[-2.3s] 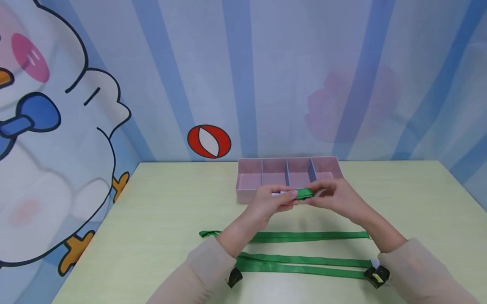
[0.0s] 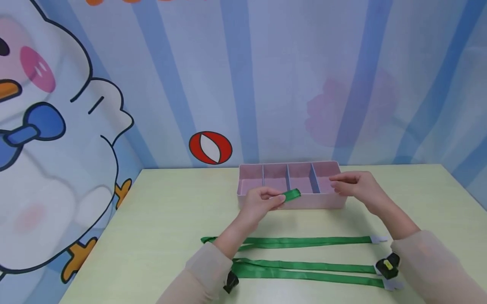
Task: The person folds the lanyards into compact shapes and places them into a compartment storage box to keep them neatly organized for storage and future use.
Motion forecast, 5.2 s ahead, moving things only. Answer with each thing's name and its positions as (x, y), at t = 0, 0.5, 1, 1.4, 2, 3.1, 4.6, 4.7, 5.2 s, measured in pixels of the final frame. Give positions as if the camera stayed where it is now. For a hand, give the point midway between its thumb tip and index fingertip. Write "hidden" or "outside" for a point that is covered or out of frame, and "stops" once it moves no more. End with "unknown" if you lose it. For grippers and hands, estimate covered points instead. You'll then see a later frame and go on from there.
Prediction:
green lanyard with white clip: (290, 196) (280, 191) (270, 182) (264, 173) (254, 168) (259, 182) (252, 184) stops
left hand: (280, 193) (272, 189) (263, 181) (258, 172) (251, 169) (252, 179) (264, 229) (267, 232) (271, 235)
right hand: (324, 178) (335, 174) (334, 175) (334, 175) (333, 175) (334, 175) (327, 219) (324, 226) (319, 233)

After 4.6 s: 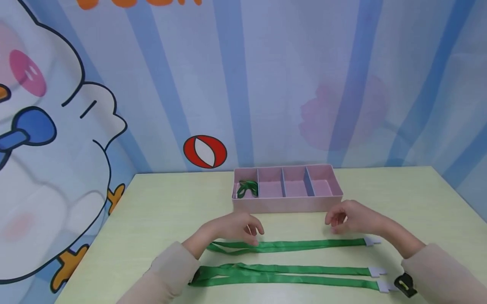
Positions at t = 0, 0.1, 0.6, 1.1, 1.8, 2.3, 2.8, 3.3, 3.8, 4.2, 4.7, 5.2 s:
green lanyard with white clip: (289, 246) (289, 246) (291, 247) (290, 249) (291, 244) (292, 237) (290, 230) (288, 222) (288, 216) (286, 211) (283, 202) (286, 195)
left hand: (259, 233) (262, 235) (267, 238) (264, 243) (263, 239) (258, 232) (240, 223) (223, 218) (210, 216) (203, 211) (200, 196) (206, 190)
right hand: (322, 222) (318, 228) (313, 235) (317, 237) (320, 236) (328, 232) (341, 225) (349, 219) (362, 212) (361, 206) (359, 202) (359, 195)

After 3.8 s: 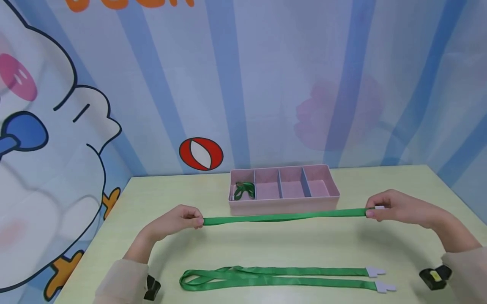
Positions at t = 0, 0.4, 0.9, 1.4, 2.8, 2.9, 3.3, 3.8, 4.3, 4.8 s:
green lanyard with white clip: (285, 217) (283, 212) (280, 203) (283, 196) (286, 199) (287, 200) (287, 197) (287, 196) (291, 194) (295, 193)
left hand: (206, 218) (199, 214) (196, 198) (202, 193) (199, 200) (198, 202) (200, 196) (200, 196) (202, 196) (205, 194)
right hand: (359, 212) (358, 206) (355, 202) (355, 195) (365, 193) (366, 192) (366, 192) (366, 193) (369, 187) (373, 184)

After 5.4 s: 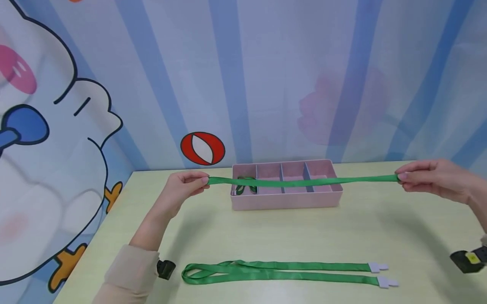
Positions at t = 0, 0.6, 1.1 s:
green lanyard with white clip: (303, 183) (305, 199) hidden
left hand: (211, 176) (229, 171) unknown
right hand: (386, 173) (378, 162) unknown

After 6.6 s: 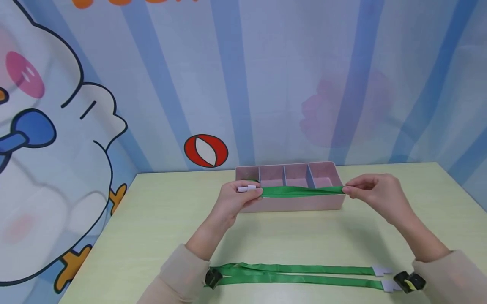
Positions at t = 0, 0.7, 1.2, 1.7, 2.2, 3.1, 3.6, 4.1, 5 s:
green lanyard with white clip: (298, 192) (303, 196) (301, 193) (298, 197) (297, 192) (301, 191) (302, 184) (307, 184) (304, 194)
left hand: (259, 185) (269, 185) (279, 184) (290, 184) (291, 184) (288, 180) (285, 179) (287, 183) (282, 185)
right hand: (336, 186) (333, 187) (320, 184) (296, 185) (294, 182) (302, 179) (307, 181) (313, 174) (321, 200)

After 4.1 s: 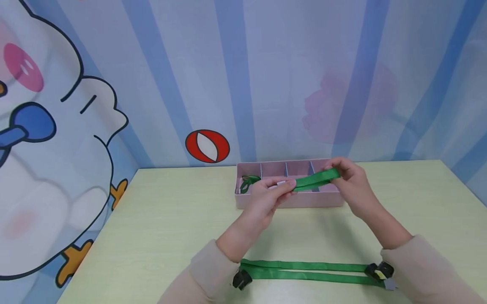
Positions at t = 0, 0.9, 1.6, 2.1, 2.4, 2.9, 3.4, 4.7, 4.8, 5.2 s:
green lanyard with white clip: (310, 181) (307, 192) (305, 191) (304, 186) (300, 187) (302, 191) (303, 193) (303, 191) (303, 191) (309, 193)
left hand: (290, 180) (285, 182) (284, 181) (281, 180) (281, 181) (285, 186) (291, 186) (299, 187) stops
right hand: (316, 171) (325, 197) (320, 190) (321, 186) (317, 181) (314, 185) (310, 189) (301, 188) stops

